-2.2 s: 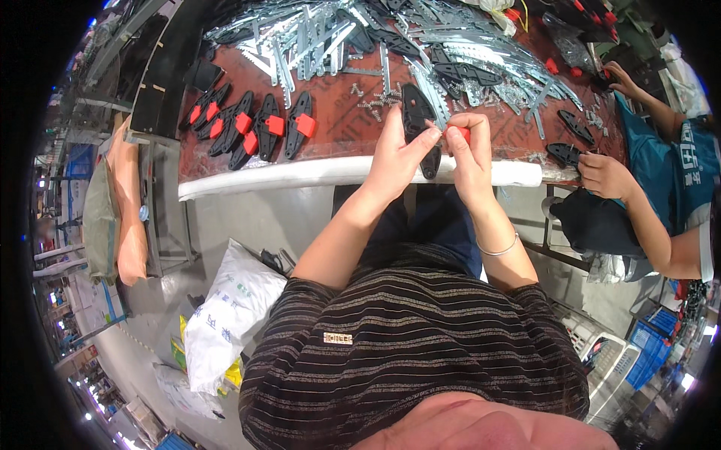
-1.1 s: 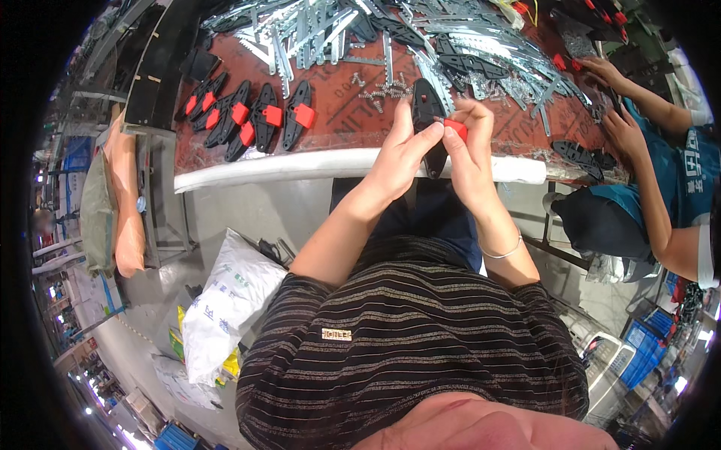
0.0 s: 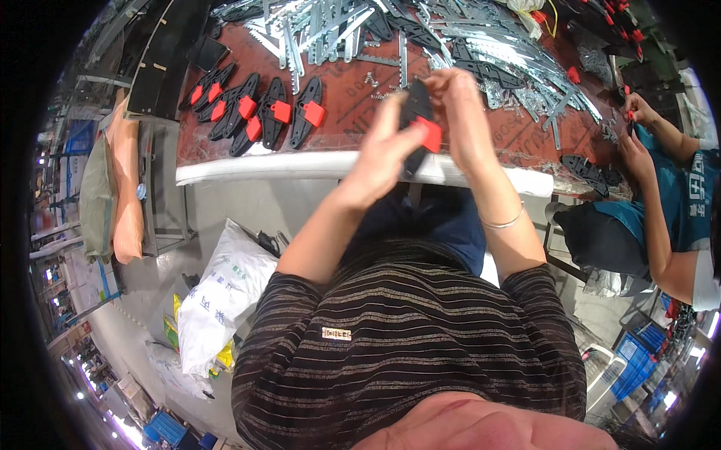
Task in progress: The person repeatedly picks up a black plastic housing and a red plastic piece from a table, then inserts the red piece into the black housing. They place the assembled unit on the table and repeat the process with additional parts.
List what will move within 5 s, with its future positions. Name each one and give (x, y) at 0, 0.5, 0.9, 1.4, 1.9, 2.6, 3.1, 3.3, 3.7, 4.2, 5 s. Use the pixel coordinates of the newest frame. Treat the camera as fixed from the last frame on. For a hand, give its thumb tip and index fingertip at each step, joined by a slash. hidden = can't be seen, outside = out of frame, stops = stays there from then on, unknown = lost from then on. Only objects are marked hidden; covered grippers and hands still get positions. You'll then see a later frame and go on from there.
black plastic housing: (416, 124) (246, 97) (252, 103) stops
red plastic piece: (428, 134) (257, 99) stops
black plastic housing: hidden hidden hidden hidden hidden (252, 22) (383, 67) (425, 98) (429, 109) (443, 99) (436, 92)
small metal spring: hidden hidden (426, 88) (443, 87) (448, 85) (442, 90) (450, 81) (441, 105) (439, 114) (456, 112) (448, 91)
left hand: (414, 123)/(405, 89) (250, 94)/(230, 82) (416, 91)/(415, 67) (424, 82)/(417, 78) (260, 17)/(257, 1) (248, 29)/(245, 17) (362, 47)/(387, 49) (413, 85)/(421, 79) (423, 99)/(426, 92) (433, 96)/(434, 88) (438, 85)/(442, 77)
right hand: (461, 76)/(445, 75) (429, 100)/(432, 93) (434, 92)/(433, 90) (444, 88)/(449, 84) (452, 90)/(453, 83) (442, 93)/(451, 90) (452, 88)/(459, 80) (444, 109)/(453, 102) (445, 120)/(452, 115) (440, 117)/(456, 111) (534, 34)/(538, 29)

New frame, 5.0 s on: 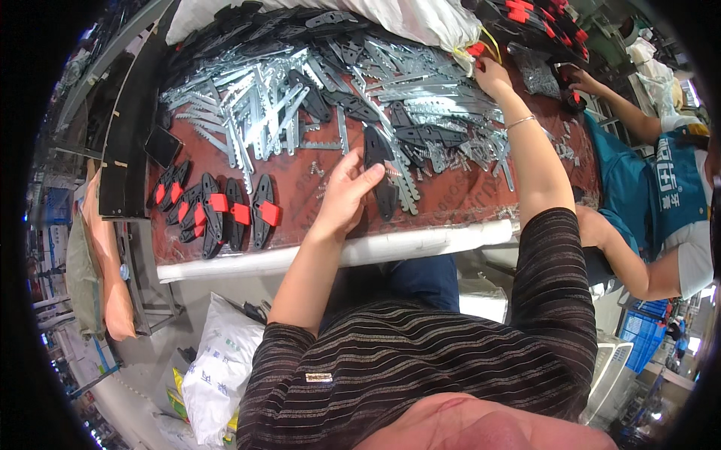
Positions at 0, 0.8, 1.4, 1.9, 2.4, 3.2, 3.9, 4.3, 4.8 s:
black plastic housing: (380, 171) (370, 160) (367, 204) (361, 212) (356, 232) (374, 243) (386, 267) (405, 259) (397, 248)
red plastic piece: (479, 64) (443, 127) (406, 225) (400, 241) (417, 284) (475, 319) (406, 322) (407, 298) (420, 290)
small metal spring: (391, 168) (380, 150) (388, 190) (379, 202) (367, 225) hidden hidden hidden hidden
left hand: (380, 165)/(383, 153) (374, 156)/(371, 139) (380, 192)/(367, 175) (379, 207)/(369, 189) (371, 226)/(365, 200) (373, 235)/(361, 195) (405, 260)/(395, 214) (412, 262)/(397, 199) (399, 242)/(395, 198)
right hand: (475, 67)/(478, 59) (455, 113)/(450, 100) (418, 192)/(419, 184) (404, 210)/(411, 201) (393, 240)/(406, 230) (388, 248)/(399, 244) (405, 216)/(369, 202) (409, 191)/(390, 213) (423, 181)/(386, 189)

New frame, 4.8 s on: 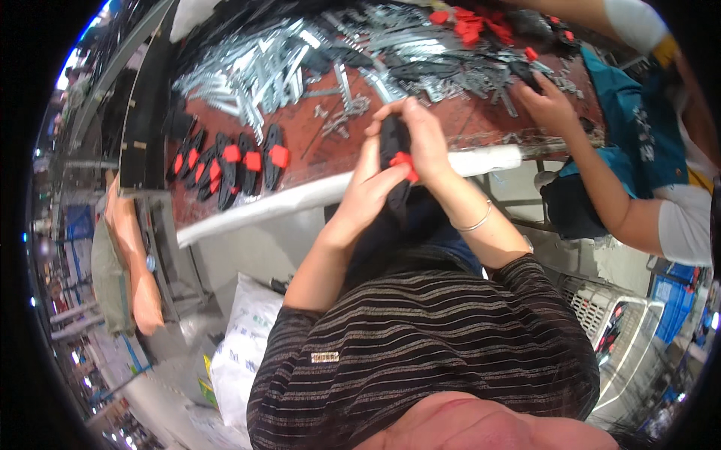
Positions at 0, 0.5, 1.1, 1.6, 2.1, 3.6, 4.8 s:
black plastic housing: (395, 163) (353, 137) (217, 152) (231, 148) (248, 143) stops
red plastic piece: (404, 166) (366, 134) (230, 151) (252, 135) stops
black plastic housing: hidden hidden hidden hidden hidden (389, 82) (295, 156)
left hand: (400, 165)/(392, 126) (355, 140)/(338, 106) (218, 152)/(206, 138) (278, 136)/(269, 118) (401, 134)/(383, 95) (364, 69)/(373, 60) (290, 150)/(295, 143)
right hand: (411, 99)/(380, 115) (450, 116)/(437, 121) (396, 321)/(389, 314) (449, 133)/(448, 123) (469, 53)/(476, 40) (403, 111)/(414, 74) (350, 119)/(351, 111)

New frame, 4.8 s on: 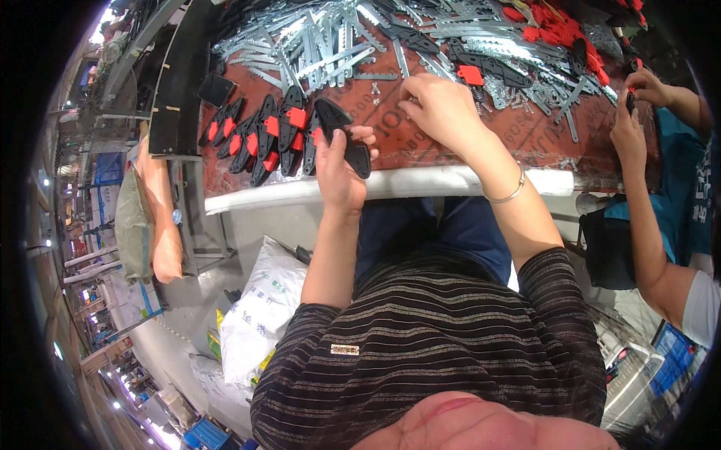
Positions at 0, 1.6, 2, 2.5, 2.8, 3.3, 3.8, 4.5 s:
black plastic housing: (342, 137) (436, 137) (416, 119) (407, 119) (411, 118) (414, 125) (423, 135) (458, 165)
red plastic piece: (470, 75) (470, 75) (470, 75) (469, 67) (468, 65) (453, 127) (449, 138) (463, 164)
small metal spring: hidden (446, 135) (432, 119) (423, 122) (425, 120) (430, 123) (434, 129) hidden
left hand: (338, 130)/(345, 123) (432, 138)/(432, 116) (420, 120)/(418, 108) (414, 118)/(407, 105) (416, 116)/(408, 103) (423, 121)/(411, 104) (443, 138)/(424, 109) (470, 175)/(457, 126)
right hand: (408, 107)/(410, 99) (454, 140)/(454, 136) (467, 119)/(470, 109) (480, 73)/(487, 60) (473, 73)/(479, 62) (455, 137)/(458, 126) (450, 144)/(452, 132) (466, 110)/(454, 122)

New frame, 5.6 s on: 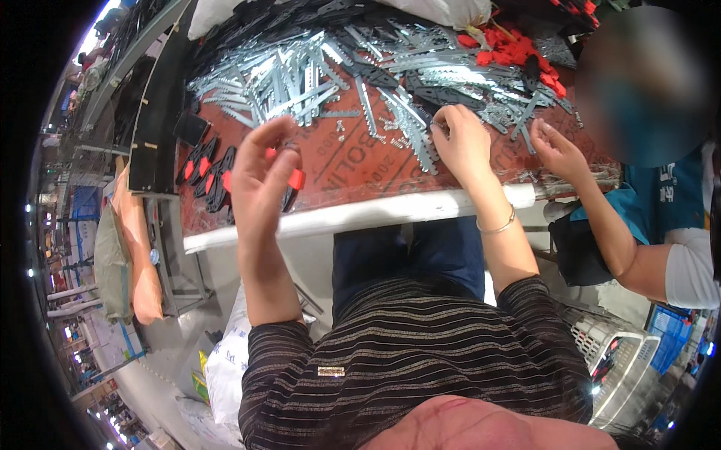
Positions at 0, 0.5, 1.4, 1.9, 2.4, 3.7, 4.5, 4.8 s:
black plastic housing: (448, 97) (448, 97) (456, 97) (431, 129) (434, 152) (400, 169) (389, 146) (372, 143)
small metal spring: hidden hidden (465, 158) (462, 148) (443, 157) hidden (402, 142) (398, 138)
right hand: (439, 127)/(443, 121) (551, 163)/(567, 150) (467, 164)/(466, 157) (466, 151)/(465, 148) (448, 160)/(448, 159) (473, 167)/(476, 149) (500, 74)/(532, 58) (425, 129)/(425, 117)

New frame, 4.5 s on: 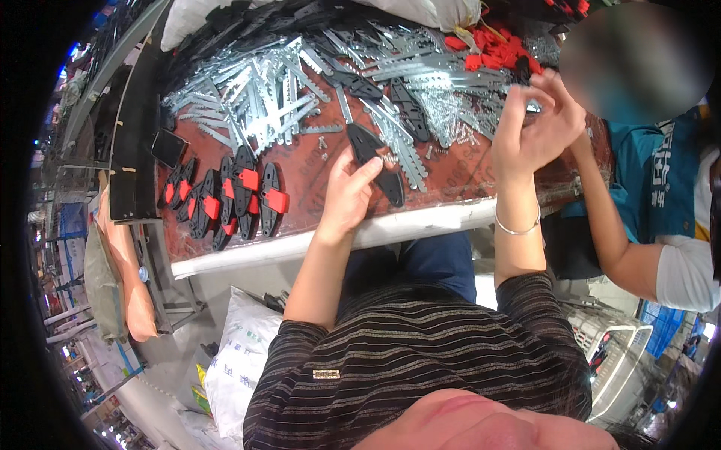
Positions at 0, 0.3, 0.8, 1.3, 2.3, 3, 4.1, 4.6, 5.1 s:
black plastic housing: (375, 164) (356, 161) (357, 153) (360, 155) (356, 150) (374, 171) (210, 193) (212, 203) (212, 203)
red plastic piece: hidden hidden (471, 61) (428, 141) (390, 153) (394, 175) (219, 197) stops
small metal spring: (389, 159) (384, 154) (377, 146) (379, 145) hidden hidden hidden hidden hidden
left hand: (377, 158)/(378, 146) (356, 149)/(359, 143) (366, 147)/(365, 136) (374, 150)/(368, 136) (368, 154)/(361, 134) (382, 164)/(382, 137) (217, 190)/(195, 177) (334, 168)/(329, 146) (379, 148)/(382, 142)
right hand: (494, 87)/(531, 72) (412, 142)/(411, 129) (468, 67)/(472, 54) (412, 133)/(417, 128) (381, 148)/(385, 143) (386, 119)/(363, 120) (427, 159)/(427, 153) (395, 154)/(399, 152) (389, 150)/(397, 138)

